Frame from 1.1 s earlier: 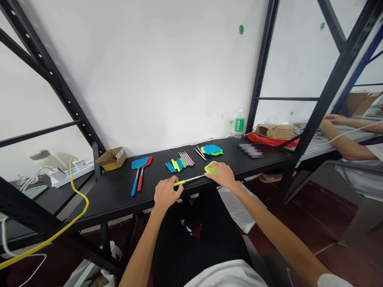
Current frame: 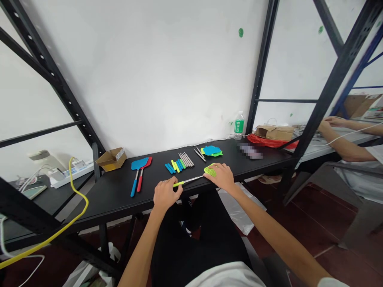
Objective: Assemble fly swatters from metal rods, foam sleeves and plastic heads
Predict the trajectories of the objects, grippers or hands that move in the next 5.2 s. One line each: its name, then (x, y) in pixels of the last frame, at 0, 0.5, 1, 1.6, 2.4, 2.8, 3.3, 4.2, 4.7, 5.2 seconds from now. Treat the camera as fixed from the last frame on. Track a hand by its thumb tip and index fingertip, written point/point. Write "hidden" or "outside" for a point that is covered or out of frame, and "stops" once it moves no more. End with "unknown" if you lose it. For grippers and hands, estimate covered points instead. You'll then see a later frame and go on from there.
yellow-green plastic swatter head: (211, 171) (210, 171) (209, 171) (209, 171) (216, 170) (217, 149) (211, 152) (213, 160) (218, 154) (222, 151)
metal rod with yellow-green sleeve: (184, 183) (184, 182) (184, 182) (184, 181) (183, 179) (183, 179) (183, 180) (184, 181) (190, 180) (191, 178)
left hand: (179, 185)/(176, 186) (178, 184)/(176, 186) (178, 184)/(175, 186) (178, 184)/(175, 185) (178, 182)/(175, 185) (178, 182)/(175, 185) (178, 182)/(176, 186) (179, 183)/(177, 187) (185, 182)/(184, 188) (186, 181)/(186, 188)
right hand: (205, 174)/(209, 169) (205, 174)/(208, 169) (205, 173)/(208, 168) (205, 174)/(207, 169) (216, 163)/(212, 155) (219, 155)/(216, 151) (215, 157)/(218, 168) (204, 167)/(203, 165) (209, 161)/(209, 161) (213, 157)/(211, 158)

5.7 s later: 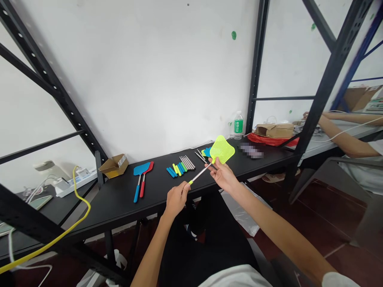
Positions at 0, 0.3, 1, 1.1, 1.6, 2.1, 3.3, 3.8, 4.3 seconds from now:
right hand: (215, 157)/(213, 158) (214, 158)/(213, 159) (212, 160)/(209, 160) (212, 160)/(209, 161) (213, 161)/(209, 163) (212, 161)/(209, 162) (211, 163)/(208, 163) stops

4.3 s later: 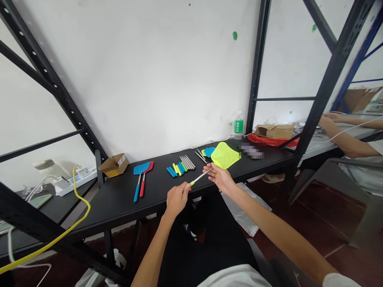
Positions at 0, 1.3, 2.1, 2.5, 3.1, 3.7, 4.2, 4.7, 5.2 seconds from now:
yellow-green plastic swatter head: (226, 156) (227, 157) (227, 158) (227, 159) (227, 159) (232, 156) (233, 153) (230, 154) (230, 154)
left hand: (189, 184)/(189, 192) (189, 185)/(189, 193) (189, 185)/(189, 193) (190, 185)/(190, 191) (191, 186)/(190, 189) (192, 186)/(191, 189) (193, 188)/(188, 195) (192, 189)/(184, 200) (191, 189)/(185, 200)
right hand: (211, 164)/(208, 166) (212, 162)/(208, 168) (212, 163)/(207, 168) (212, 163)/(207, 168) (212, 163)/(208, 169) (217, 157)/(216, 164) (218, 157)/(215, 165) (215, 159)/(212, 167) (214, 160)/(211, 168)

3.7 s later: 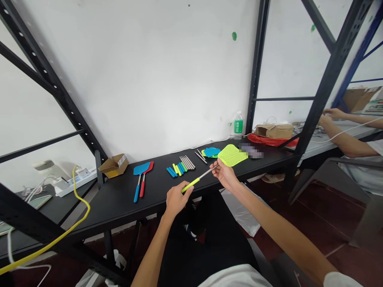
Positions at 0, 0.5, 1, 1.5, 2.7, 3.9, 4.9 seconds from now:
yellow-green plastic swatter head: (232, 156) (233, 153) (230, 154) (230, 154) (226, 156) (224, 160) (145, 165)
metal rod with yellow-green sleeve: (198, 179) (199, 179) (198, 182) (198, 182) (197, 182) (197, 183) (151, 179)
left hand: (192, 186)/(191, 189) (193, 188)/(188, 195) (192, 189)/(184, 200) (191, 189)/(185, 201) (191, 189)/(187, 202) (192, 189)/(186, 201) (157, 186)/(155, 179)
right hand: (217, 157)/(216, 164) (218, 157)/(215, 165) (215, 159)/(212, 168) (214, 160)/(211, 168) (211, 163)/(205, 170) (208, 166)/(202, 173) (202, 176)/(199, 179)

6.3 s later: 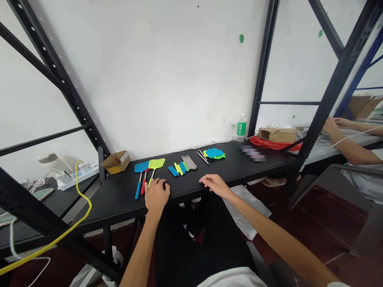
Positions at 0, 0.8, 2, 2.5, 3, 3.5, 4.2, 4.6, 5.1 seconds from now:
blue foam sleeve: (172, 171) (172, 171) (168, 175) (169, 175) (164, 174) stops
bare metal rod: (193, 162) (193, 162) (193, 162) (193, 162) (193, 162) (193, 162) (192, 163) (198, 157) (206, 150)
left hand: (165, 184)/(165, 181) (175, 187)/(178, 176) (181, 187)/(176, 176) (182, 187)/(175, 177) (180, 187)/(175, 179) (180, 184)/(171, 178) stops
right hand: (203, 181)/(199, 183) (203, 182)/(199, 184) (202, 183)/(198, 185) (202, 182)/(199, 185) (202, 179)/(199, 177) (194, 167)/(193, 164) (195, 167)/(198, 169) (202, 159)/(201, 165) (208, 156)/(206, 157)

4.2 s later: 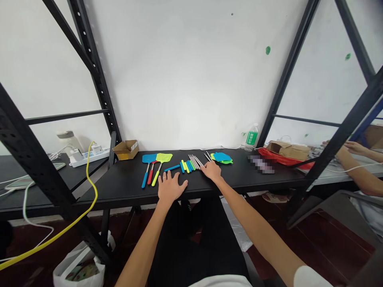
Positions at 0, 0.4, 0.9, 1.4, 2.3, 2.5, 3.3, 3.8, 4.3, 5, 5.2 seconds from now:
blue foam sleeve: (172, 168) (172, 168) (172, 168) (172, 168) (170, 171) (173, 173) (178, 176) (178, 178) (179, 178) (182, 177) (187, 179)
bare metal rod: (199, 162) (206, 158) (216, 152) (220, 154) (217, 153) (216, 154) (214, 161) (216, 163) (218, 163) (217, 165) (215, 169)
left hand: (186, 181)/(178, 173) (186, 180)/(178, 173) (186, 180)/(178, 173) (185, 179)/(176, 171) (179, 178)/(180, 175) (176, 178)/(181, 175) (179, 178)/(180, 176) (180, 177)/(181, 176) (184, 176)/(181, 178) (184, 176)/(184, 179) (190, 179)/(190, 180)
right hand: (202, 166)/(205, 169) (210, 160)/(208, 165) (217, 158)/(215, 158) (212, 158)/(209, 162) (209, 159)/(207, 163) (208, 160)/(206, 162) (215, 156)/(207, 159) (219, 154)/(209, 157) (217, 155)/(209, 159) (210, 158)/(206, 168) (202, 167)/(206, 173)

